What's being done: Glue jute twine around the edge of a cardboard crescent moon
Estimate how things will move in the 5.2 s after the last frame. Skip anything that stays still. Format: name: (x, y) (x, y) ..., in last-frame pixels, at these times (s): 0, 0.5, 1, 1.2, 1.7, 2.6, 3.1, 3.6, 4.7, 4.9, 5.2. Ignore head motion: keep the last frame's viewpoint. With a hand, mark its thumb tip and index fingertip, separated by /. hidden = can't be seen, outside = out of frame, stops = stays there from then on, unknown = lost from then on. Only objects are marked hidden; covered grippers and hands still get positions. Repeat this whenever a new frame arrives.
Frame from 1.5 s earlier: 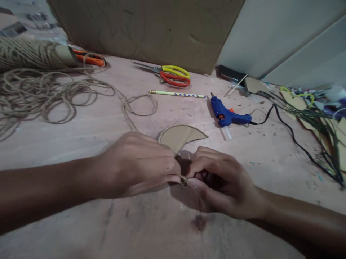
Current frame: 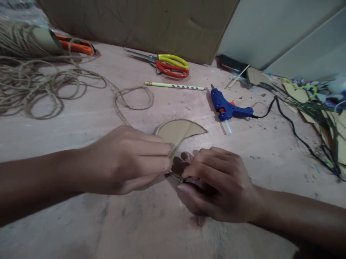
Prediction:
cardboard crescent moon: (168, 136) (168, 136) (168, 136) (167, 137) (160, 135) (155, 135) (154, 132) (157, 133) (157, 133) (158, 133) (159, 130)
jute twine strand: (172, 174) (173, 174) (173, 174) (173, 173) (171, 169) (164, 164) (162, 162) (161, 162) (161, 163) (161, 163) (166, 160)
right hand: (180, 181)/(186, 183) (179, 180)/(188, 184) (183, 179)/(186, 185) (183, 176)/(186, 183) (183, 166)/(183, 171) (188, 162)/(181, 163) (184, 161)/(177, 165) (186, 165)/(180, 165) (187, 164)/(175, 167) (186, 164)/(173, 166) (183, 164)/(173, 167)

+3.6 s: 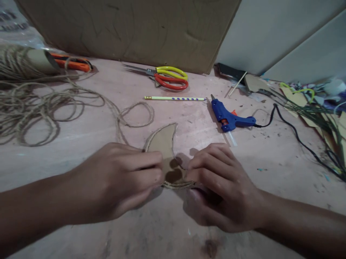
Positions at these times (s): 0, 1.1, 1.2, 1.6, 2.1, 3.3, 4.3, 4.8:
cardboard crescent moon: (161, 151) (161, 152) (162, 151) (163, 149) (164, 148) (161, 145) (162, 145) (163, 140)
jute twine strand: (167, 184) (167, 186) (167, 186) (173, 183) (174, 186) (176, 182) (181, 180) (179, 176)
left hand: (159, 181)/(153, 186) (161, 181)/(149, 190) (162, 182)/(147, 190) (162, 191)/(161, 195) (177, 187)/(166, 190) (171, 184)/(161, 189) (172, 185)/(173, 185) (158, 174)/(174, 181)
right hand: (194, 185)/(187, 186) (194, 183)/(183, 189) (193, 184)/(181, 188) (191, 185)/(180, 190) (190, 184)/(186, 188) (188, 177)/(185, 183) (187, 176)/(184, 183) (186, 183)/(180, 185)

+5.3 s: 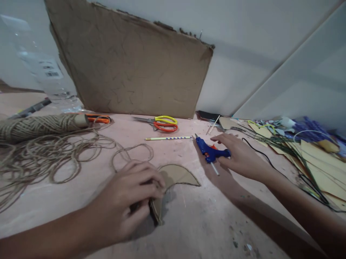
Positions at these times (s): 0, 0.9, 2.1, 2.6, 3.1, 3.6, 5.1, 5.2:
cardboard crescent moon: (169, 178) (182, 198) (179, 208) stops
blue hot glue gun: (209, 152) (220, 172) (203, 214) (202, 214) (204, 214) (206, 212) (208, 205) (208, 204)
jute twine strand: (153, 204) (157, 196) (159, 193) (158, 191) stops
left hand: (147, 188)/(161, 199) (156, 196)/(166, 190) (158, 199)/(163, 199) (157, 198)/(160, 198) stops
right hand: (219, 153)/(210, 143) (214, 179)/(211, 178) (197, 212)/(196, 207) (196, 211)/(201, 208) (198, 212)/(200, 207) (199, 210)/(202, 207) (200, 211)/(209, 206) (200, 211)/(210, 206)

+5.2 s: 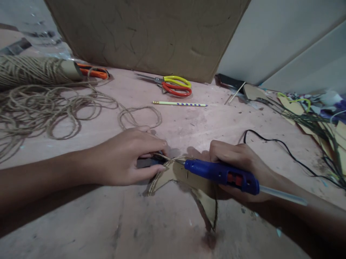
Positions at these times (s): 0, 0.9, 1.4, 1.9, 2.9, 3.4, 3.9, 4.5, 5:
blue hot glue gun: (222, 175) (226, 170) (229, 170) (231, 170) (239, 167) (243, 167) (246, 169) (250, 171) (311, 143)
right hand: (209, 179)/(221, 176) (212, 179)/(223, 173) (214, 176)/(225, 172) (215, 174)/(227, 170) (217, 170)/(236, 169) (216, 173)/(238, 172) unknown

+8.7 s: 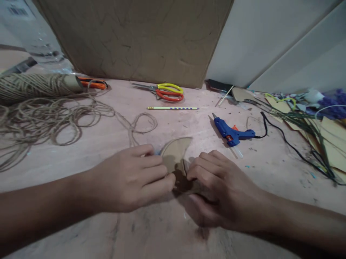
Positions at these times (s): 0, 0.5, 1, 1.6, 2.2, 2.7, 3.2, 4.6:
cardboard crescent moon: (174, 165) (172, 177) (173, 178) (172, 179) (171, 179) (171, 177) stops
jute twine strand: (176, 191) (170, 181) stops
left hand: (164, 182)/(164, 185) (161, 174)/(165, 180) (161, 176)/(162, 186) (160, 174)/(161, 186) (159, 175)/(161, 186) (163, 178)/(163, 189) (164, 179)/(164, 190) (164, 177)/(171, 186)
right hand: (192, 191)/(192, 192) (195, 191)/(184, 186) (192, 186)/(183, 191) (193, 188)/(181, 191) (193, 190)/(182, 191) (188, 188)/(184, 187) stops

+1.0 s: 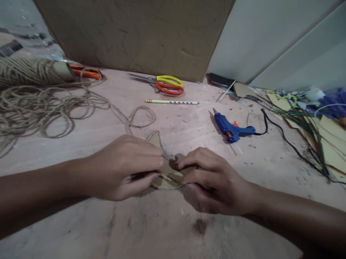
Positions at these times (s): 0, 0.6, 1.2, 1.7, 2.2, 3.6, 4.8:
left hand: (159, 171)/(159, 181) (158, 169)/(158, 181) (156, 170)/(158, 182) (160, 174)/(160, 185) (162, 175)/(161, 186) (162, 173)/(169, 182) (161, 176)/(164, 185)

